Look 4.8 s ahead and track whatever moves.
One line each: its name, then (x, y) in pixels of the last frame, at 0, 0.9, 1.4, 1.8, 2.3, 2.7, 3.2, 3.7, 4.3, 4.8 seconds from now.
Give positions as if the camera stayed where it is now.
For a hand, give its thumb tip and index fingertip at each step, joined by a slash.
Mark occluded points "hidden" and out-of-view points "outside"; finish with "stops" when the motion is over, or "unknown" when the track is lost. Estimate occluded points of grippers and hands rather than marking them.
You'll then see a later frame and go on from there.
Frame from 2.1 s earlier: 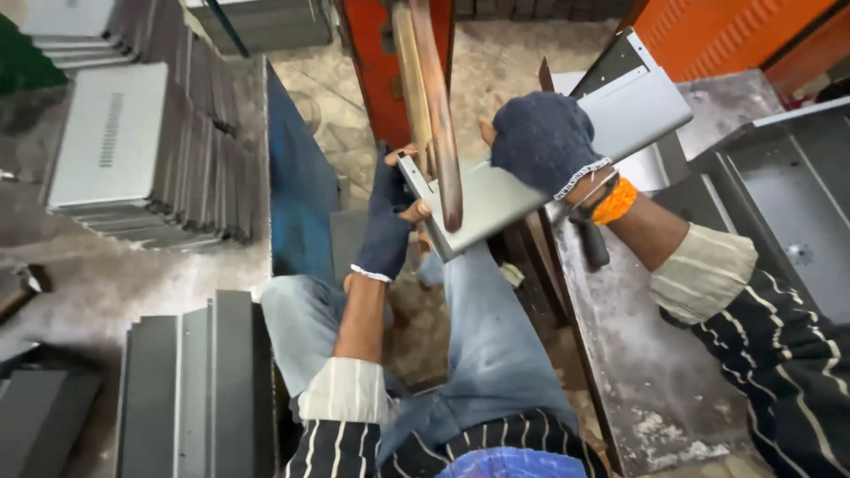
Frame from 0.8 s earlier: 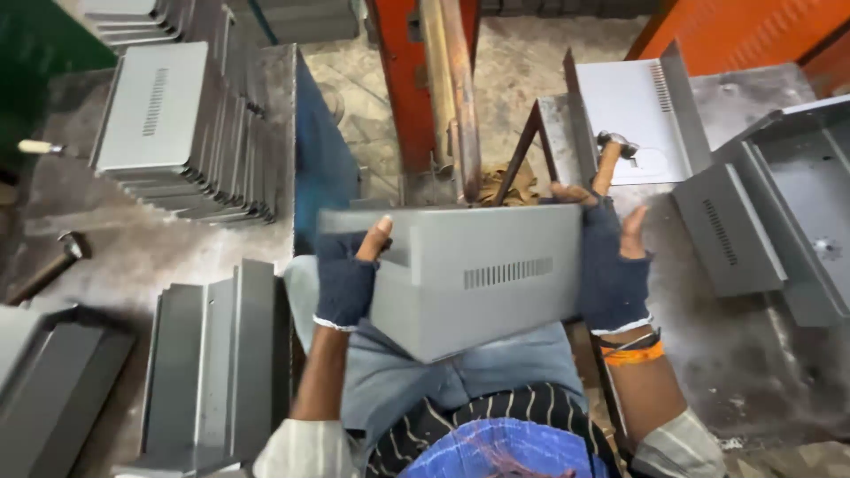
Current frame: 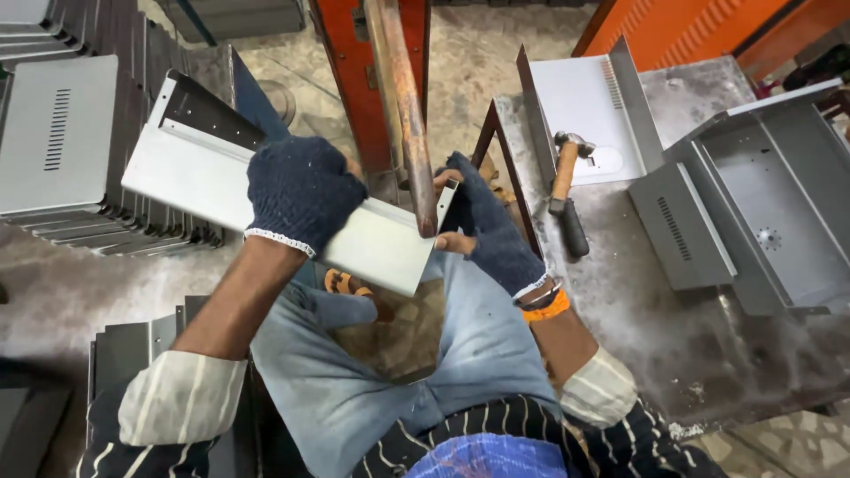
gray metal enclosure with vented end: (292, 193) (297, 193) (300, 161) (305, 166) (338, 288) (509, 378) outside (740, 207) stops
gray U-shaped metal chassis with holes: (146, 365) (146, 365) (146, 365) (146, 365) (146, 365) (146, 365) (146, 365) (146, 365) outside (312, 174)
left hand: (356, 177)/(340, 177) (363, 162)/(345, 164) (376, 133)/(357, 133) (374, 140)/(355, 143) (392, 216)/(373, 232) (554, 299)/(516, 329) (731, 379)/(733, 342) (441, 270)/(436, 257) (173, 462)/(132, 427) (362, 347)/(351, 316)
right hand: (431, 247)/(451, 165) (440, 222)/(447, 170) (460, 162)/(451, 139) (455, 192)/(452, 157) (488, 278)/(486, 185) (610, 239)/(573, 253) outside (627, 200)/(643, 190) (193, 440)/(89, 443) (380, 301)/(416, 231)

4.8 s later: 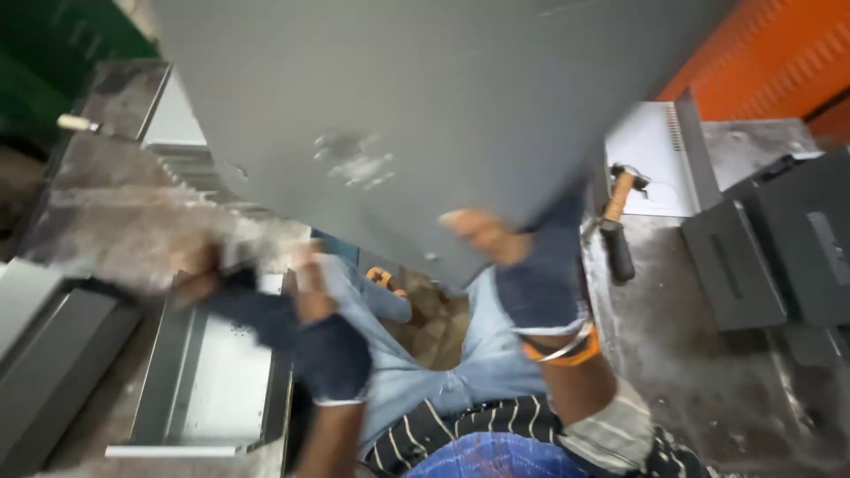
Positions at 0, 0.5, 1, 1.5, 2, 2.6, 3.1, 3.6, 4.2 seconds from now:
gray U-shaped metal chassis with holes: (425, 119) (631, 188) (562, 194) (552, 177) (549, 168) (548, 174) (553, 166) (551, 117) (566, 101)
gray vented end panel: (173, 117) (173, 117) (197, 76) (164, 4) (365, 228) (434, 208) (457, 191) (506, 100) (508, 69)
left hand: (425, 290)/(419, 261) (553, 256)/(547, 244) (261, 99)/(211, 56) (137, 34)/(119, 10) (363, 243)/(399, 239) (406, 217)/(433, 230) (434, 209)/(447, 201) (496, 230)/(440, 163) (496, 220)/(447, 138)
right hand: (457, 239)/(501, 181) (572, 260)/(566, 245) (540, 296)/(538, 277) (527, 276)/(526, 253) (528, 245)/(522, 234) (521, 271)/(534, 245) (522, 273)/(530, 242) (536, 169)/(527, 166) (553, 155)/(541, 151)

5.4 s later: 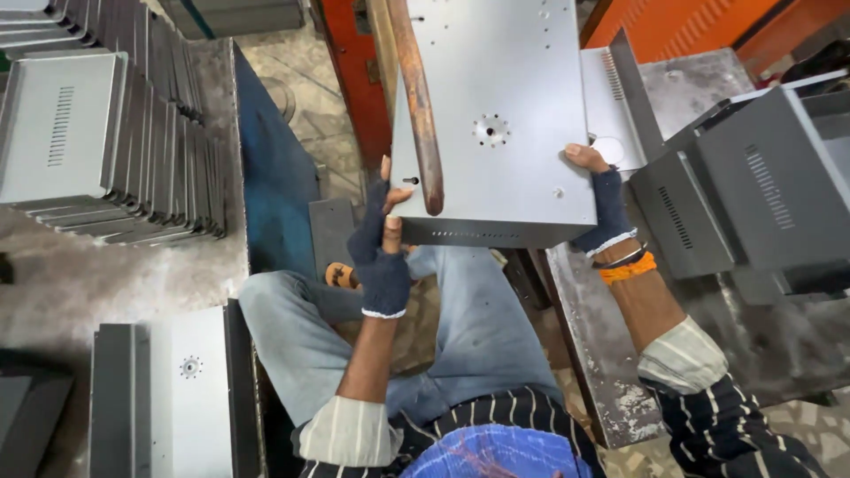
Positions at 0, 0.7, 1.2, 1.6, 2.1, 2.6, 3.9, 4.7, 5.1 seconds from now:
gray U-shaped metal chassis with holes: (491, 106) (497, 93) (504, 86) (497, 92) (445, 101) (403, 113) (529, 165) (543, 158) (533, 140)
gray vented end panel: (485, 235) (495, 222) (517, 213) (508, 221) (466, 230) (406, 240) (422, 227) (427, 233) (422, 216)
left hand: (393, 211)/(406, 196) (400, 211)/(403, 189) (421, 225)/(421, 191) (414, 231)/(398, 187) (372, 242)/(362, 217) (317, 249)/(332, 242) (435, 214)/(405, 159) (442, 242)/(411, 189) (430, 211)/(407, 161)
right hand: (573, 151)/(557, 150) (579, 134)/(552, 133) (585, 110)/(552, 114) (572, 136)/(561, 135) (521, 138)/(502, 138) (489, 151)/(470, 148) (462, 132)/(491, 156) (463, 154)/(496, 167) (456, 132)/(487, 146)

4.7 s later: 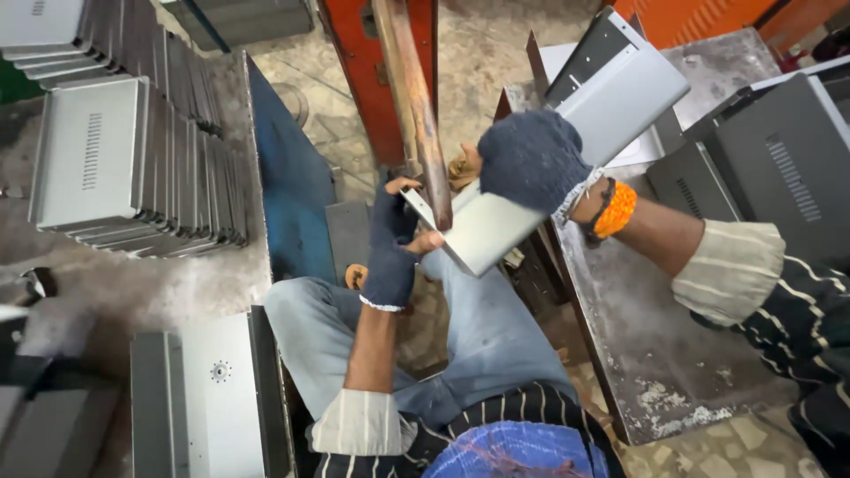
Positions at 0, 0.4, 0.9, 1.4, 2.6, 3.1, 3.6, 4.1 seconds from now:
gray U-shaped metal chassis with holes: (547, 153) (531, 135) (525, 152) (436, 348) (315, 173) (317, 166) (332, 136) (321, 154)
gray vented end panel: (432, 228) (427, 212) (430, 225) (446, 308) (458, 208) (454, 202) (467, 181) (460, 194)
left hand: (447, 237)/(416, 185) (435, 207)/(413, 158) (382, 200)/(411, 164) (348, 258)/(372, 250) (391, 149)/(373, 162) (394, 134)/(375, 142) (410, 125)/(396, 124) (401, 137)/(385, 141)
right hand: (468, 149)/(501, 163) (460, 128)/(492, 141) (475, 155)/(493, 150) (519, 238)/(526, 249) (445, 222)/(461, 161) (460, 192)/(462, 153) (509, 126)/(474, 134) (479, 185)/(471, 143)

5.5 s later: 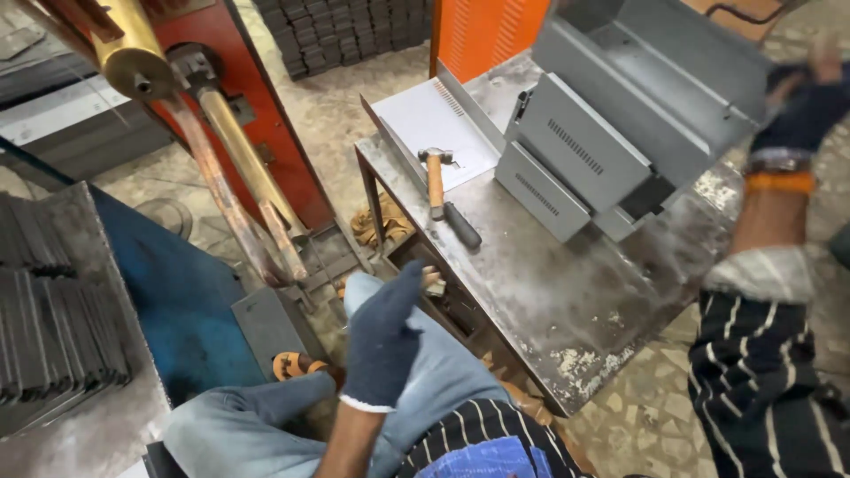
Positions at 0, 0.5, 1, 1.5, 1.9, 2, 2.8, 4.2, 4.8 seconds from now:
gray U-shaped metal chassis with holes: (657, 86) (497, 116) (497, 116) (497, 116) (497, 116) (497, 116) hidden hidden hidden
gray U-shaped metal chassis with holes: hidden outside outside outside (297, 291) (290, 274) (301, 243) (285, 237) (274, 231)
gray vented end panel: outside outside outside outside outside outside outside (260, 333) (239, 330)
left hand: (412, 320)/(426, 265) (177, 459)/(124, 472) outside (216, 395)/(231, 368) (358, 312)/(349, 290) (340, 320)/(331, 301) outside (226, 326)/(272, 323) (284, 350)/(237, 306)
right hand: (727, 111)/(709, 127) (395, 322)/(399, 311) outside (208, 369)/(223, 283) (398, 290)/(383, 288) (374, 302)/(364, 294) (365, 341)/(353, 312) (364, 336)/(348, 303) (367, 316)/(344, 290)

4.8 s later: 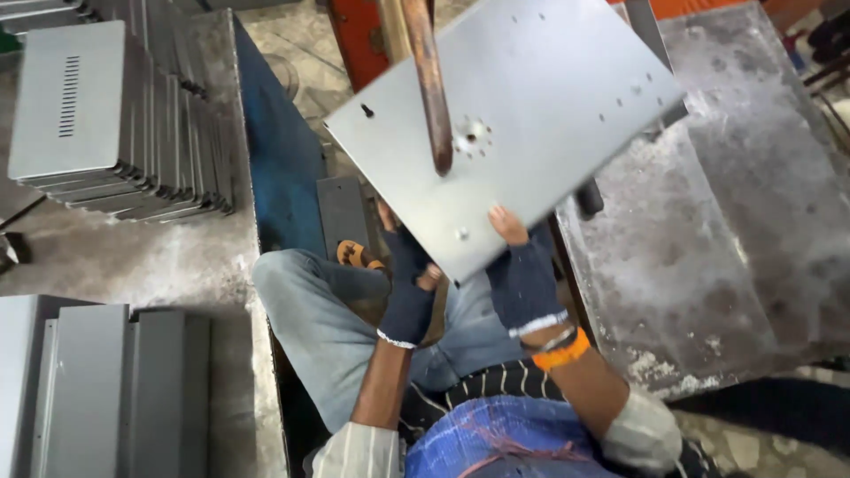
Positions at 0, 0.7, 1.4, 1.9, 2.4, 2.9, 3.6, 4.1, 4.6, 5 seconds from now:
gray U-shaped metal chassis with holes: (505, 130) (504, 72) (499, 74) (487, 95) (508, 91) (508, 73) (525, 56) (511, 69) (451, 78) (436, 75)
gray vented end panel: (392, 219) (426, 107) (389, 105) (457, 212) (529, 192) (507, 153) (539, 163) (533, 159) (482, 184) (467, 179)
left hand: (431, 254)/(388, 195) (454, 210)/(384, 138) (448, 224)/(379, 149) (349, 180)/(317, 140) (404, 193)/(418, 166) (406, 180)/(412, 156) (436, 194)/(428, 157) (425, 194)/(408, 154) (374, 212)/(364, 183) (348, 209)/(341, 190)
right hand: (500, 252)/(492, 218) (489, 141)/(485, 134) (485, 153)/(475, 146) (537, 172)/(523, 161) (589, 135)/(571, 130) (593, 134)/(573, 130) (611, 89)/(574, 84) (581, 112)/(555, 107) (536, 120)/(526, 115) (519, 118)/(477, 119)

